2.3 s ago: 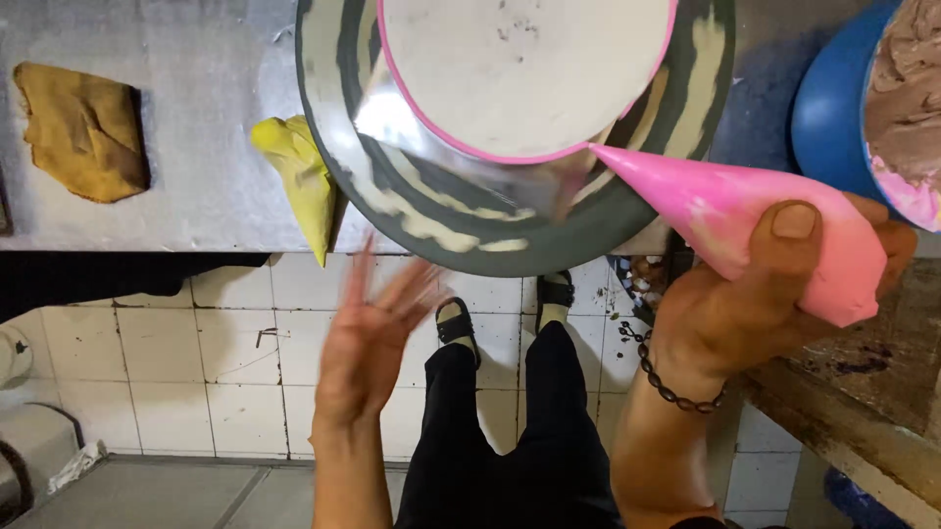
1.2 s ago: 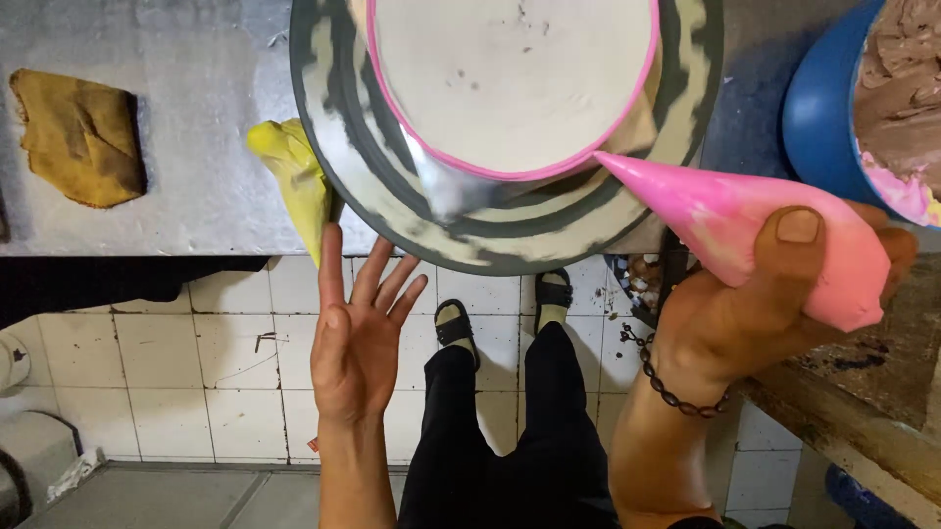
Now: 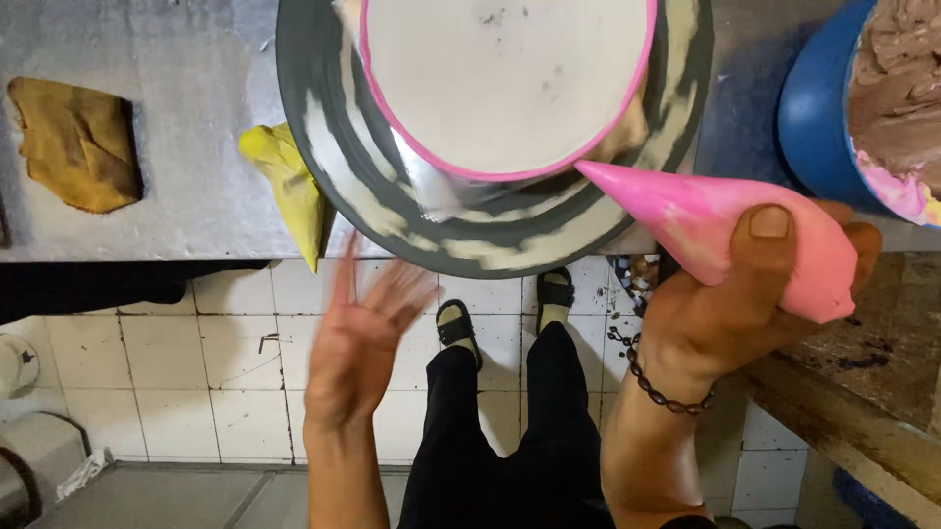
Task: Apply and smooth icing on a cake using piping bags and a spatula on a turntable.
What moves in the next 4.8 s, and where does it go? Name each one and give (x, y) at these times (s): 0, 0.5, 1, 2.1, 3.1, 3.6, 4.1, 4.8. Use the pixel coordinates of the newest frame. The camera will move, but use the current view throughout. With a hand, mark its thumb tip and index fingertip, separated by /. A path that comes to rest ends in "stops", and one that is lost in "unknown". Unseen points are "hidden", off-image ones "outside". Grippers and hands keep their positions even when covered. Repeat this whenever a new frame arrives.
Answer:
pink piping bag: (728, 231) (725, 226) (710, 223) (708, 225) (724, 218) (711, 211) (440, 346) (187, 216)
yellow piping bag: (290, 187) (290, 187) (290, 187) (290, 187) (290, 187) (290, 187) (290, 187) (291, 209)
white cake with pink rim on a square board: (506, 62) (488, 63) (496, 49) (491, 56) (488, 58) (492, 42) (502, 50) (502, 50)
left hand: (352, 321)/(351, 224) (329, 305)/(335, 222) (377, 313)/(379, 229) (293, 298)/(303, 217) (361, 301)/(358, 224) (381, 319)/(384, 215) (398, 452)/(359, 323) (307, 229)/(245, 154)
right hand: (775, 237)/(789, 228) (775, 226)/(791, 219) (759, 221)/(782, 207) (759, 219)/(772, 215) (776, 210)/(794, 190) (764, 205)/(777, 192) (444, 358)/(455, 295) (417, 417)/(392, 360)

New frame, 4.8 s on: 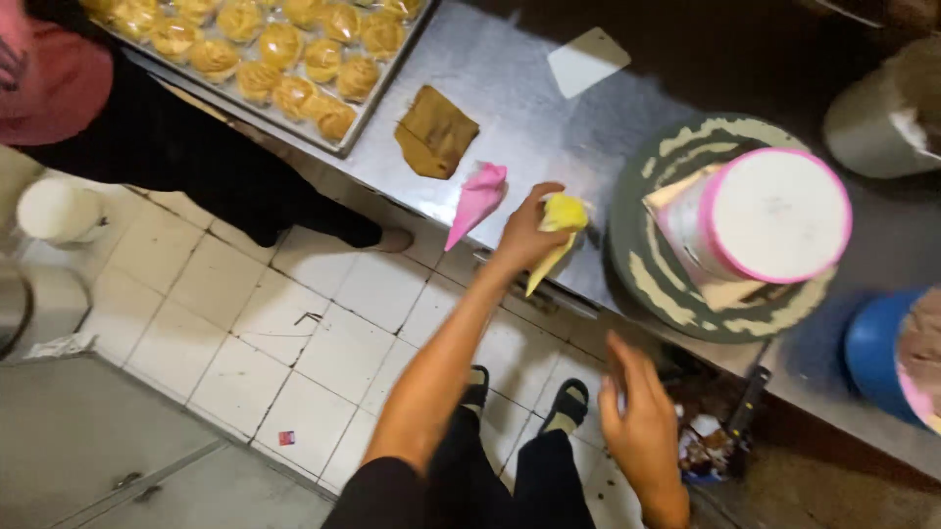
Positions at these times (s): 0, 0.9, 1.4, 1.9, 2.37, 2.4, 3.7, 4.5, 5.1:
yellow piping bag: (557, 228) (547, 319) (487, 339) (643, 442) (855, 376) (847, 369) (811, 345) stops
left hand: (567, 243)/(559, 187) (525, 365)/(520, 310) (508, 342)/(517, 310) (643, 463)/(682, 376) (624, 264)/(628, 253) (626, 266)/(630, 252) (606, 281)/(589, 246) (599, 275)/(583, 238) (607, 290)/(592, 247)
right hand: (601, 384)/(609, 339) (569, 347)/(557, 324) (540, 388)/(536, 386) (674, 424)/(657, 409) (892, 385)/(907, 388) (882, 379)/(897, 383) (838, 346)/(837, 349) stops

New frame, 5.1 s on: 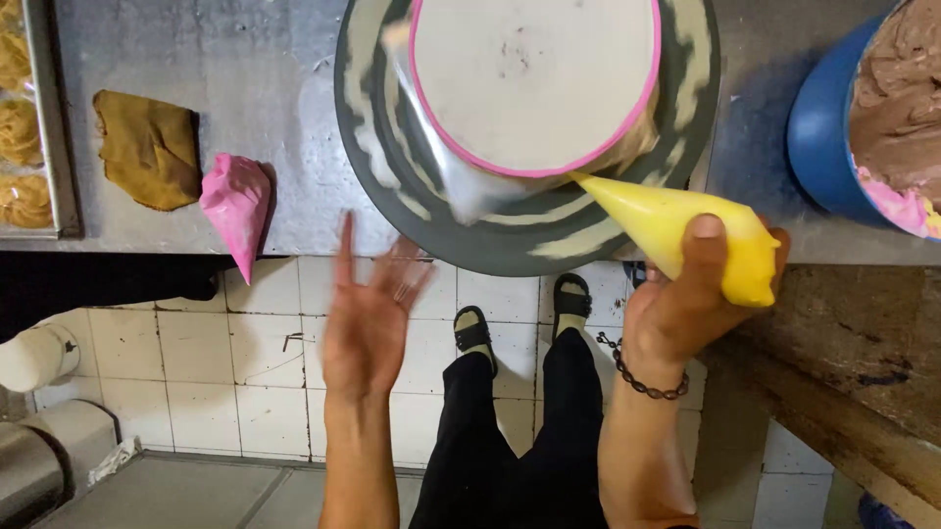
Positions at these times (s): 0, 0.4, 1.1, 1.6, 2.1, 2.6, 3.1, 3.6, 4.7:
yellow piping bag: (685, 232) (679, 241) (676, 224) (679, 232) (665, 233) (672, 224) (679, 233) (670, 247) (332, 128)
white cake with pink rim on a square board: (532, 65) (533, 72) (525, 64) (534, 67) (521, 71) (531, 62) (526, 71) (517, 59) (511, 66)
black-handled icing spatula: (700, 170) (700, 170) (700, 170) (700, 170) (700, 170) (700, 170) (700, 170) (700, 170) (814, 111)
left hand: (372, 293)/(372, 217) (387, 292)/(381, 226) (352, 293)/(348, 225) (393, 295)/(390, 234) (381, 306)/(379, 226) (325, 293)/(329, 226) (349, 295)/(353, 227) (393, 287)/(401, 219) (420, 210)/(369, 182)
right hand: (713, 232)/(731, 224) (706, 237)/(722, 231) (703, 225)/(716, 219) (709, 233)/(722, 230) (696, 214)/(708, 220) (707, 195)/(722, 211) (716, 202)/(730, 213) (684, 225)/(737, 219) (725, 210)/(749, 203)

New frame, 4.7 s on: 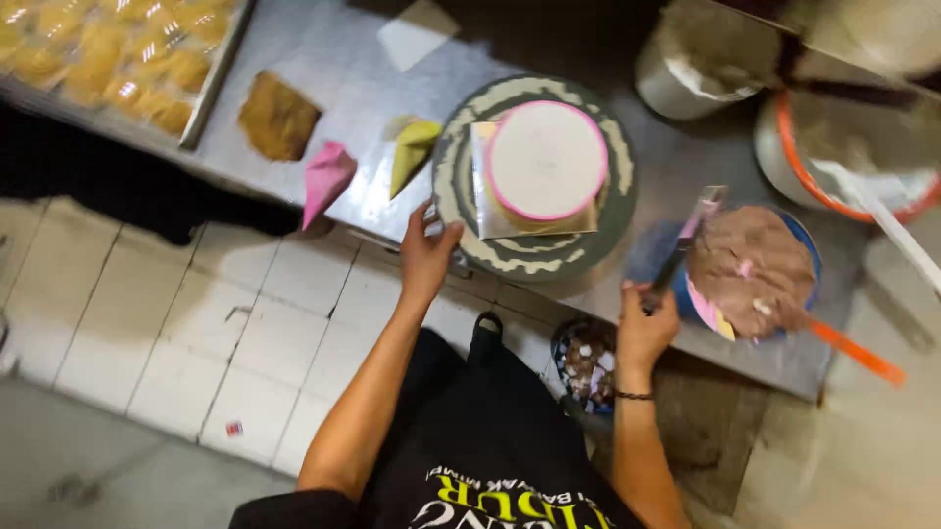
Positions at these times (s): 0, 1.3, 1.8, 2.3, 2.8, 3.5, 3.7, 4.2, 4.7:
dark green cake turntable: (535, 178) (527, 183) (524, 189) (512, 188) (510, 189) (504, 188) stops
black-handled icing spatula: (681, 250) (683, 160) (471, 148) (445, 179) (437, 201) (443, 208) (445, 208) (436, 214) (434, 211)
left hand: (463, 220)/(436, 193) (447, 178)/(425, 155) (521, 285)/(527, 271) (441, 241)/(443, 217) (472, 255)/(474, 230) (438, 232)/(438, 207) (445, 244)/(450, 222) (432, 235)/(432, 208) (433, 235)/(430, 208)
right hand: (626, 284)/(639, 285) (681, 198)/(666, 197) (518, 152)/(474, 132) (491, 174)/(488, 154) (495, 186)/(493, 172) (503, 194)/(499, 177) stops

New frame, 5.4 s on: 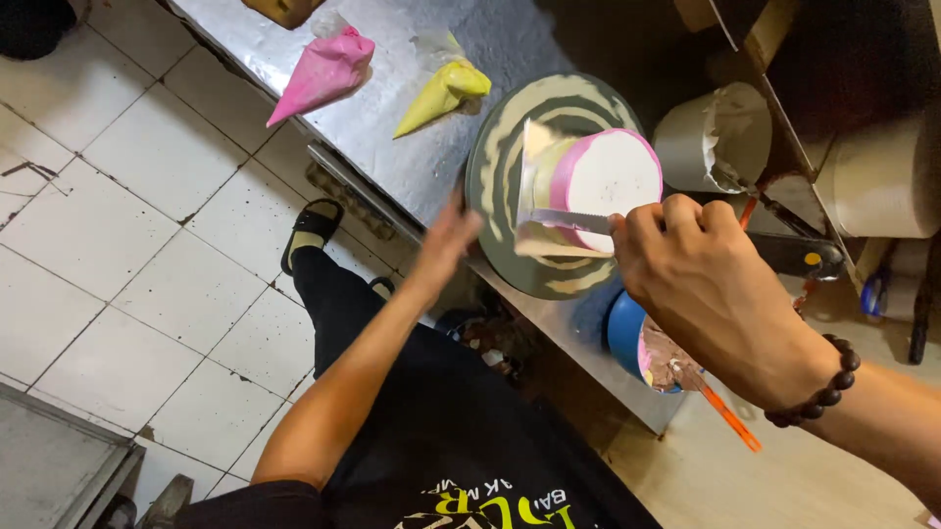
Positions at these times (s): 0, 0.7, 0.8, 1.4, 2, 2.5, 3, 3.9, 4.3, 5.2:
dark green cake turntable: (556, 187) (557, 184) (557, 184) (556, 185) (557, 185) (557, 183) (555, 181) (590, 188) stops
white cake with pink rim on a square board: (598, 188) (594, 187) (595, 186) (599, 185) (597, 189) (595, 186) (598, 181) (627, 189) stops
black-handled icing spatula: (629, 229) (625, 232) (625, 232) (630, 233) (629, 236) (626, 234) (633, 237) (714, 404) (673, 378) (672, 402)
left hand: (479, 225)/(472, 192) (502, 273)/(504, 243) (495, 261)/(491, 225) (475, 221)/(464, 182) (471, 214)/(462, 176) (468, 214)/(460, 178) (470, 206)/(460, 168) (493, 293)/(502, 259) (600, 387)/(602, 344) (466, 320)/(472, 287)
right hand: (667, 230)/(669, 214) (663, 230)/(660, 214) (663, 229)/(666, 218) (665, 234)/(656, 209) (668, 240)/(663, 221) (661, 236)/(663, 223) (673, 239)/(670, 221) (731, 438)/(718, 397) (634, 427)/(668, 411) (646, 411)/(662, 403)

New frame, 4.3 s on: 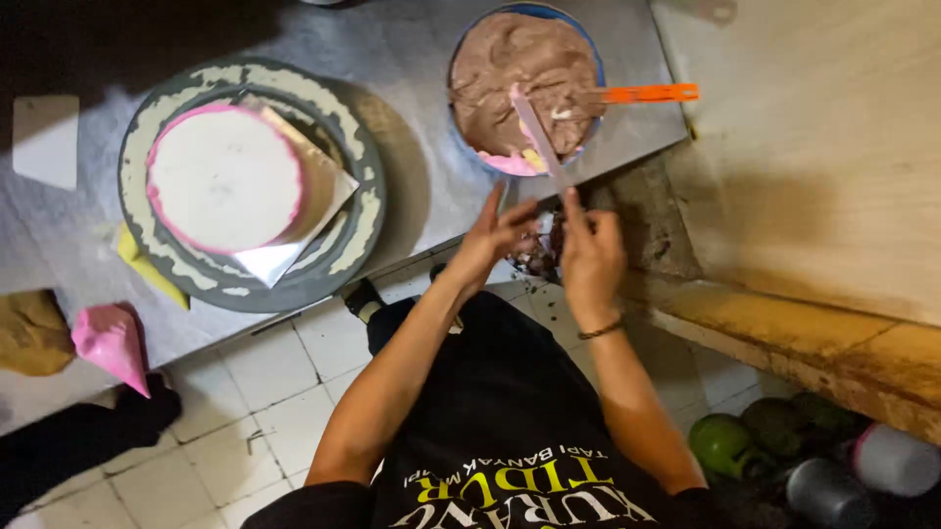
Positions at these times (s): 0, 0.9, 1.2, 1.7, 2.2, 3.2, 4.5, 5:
black-handled icing spatula: (551, 159) (540, 208) (523, 242) (389, 239) (157, 233) (367, 233) (325, 198) (394, 234)
mustard brown cloth: (29, 334) (29, 334) (29, 334) (20, 349) outside outside outside outside
left hand: (517, 242)/(502, 192) (362, 347)/(362, 304) (269, 386)/(279, 355) outside outside (30, 303)/outside (219, 282)/(197, 259) (201, 291)/(196, 269)
right hand: (577, 235)/(576, 195) (530, 244)/(533, 221) (530, 297)/(529, 262) (615, 301)/(598, 307) (240, 362)/(235, 329) (398, 344)/(401, 296) (388, 267)/(351, 236) (444, 286)/(436, 242)

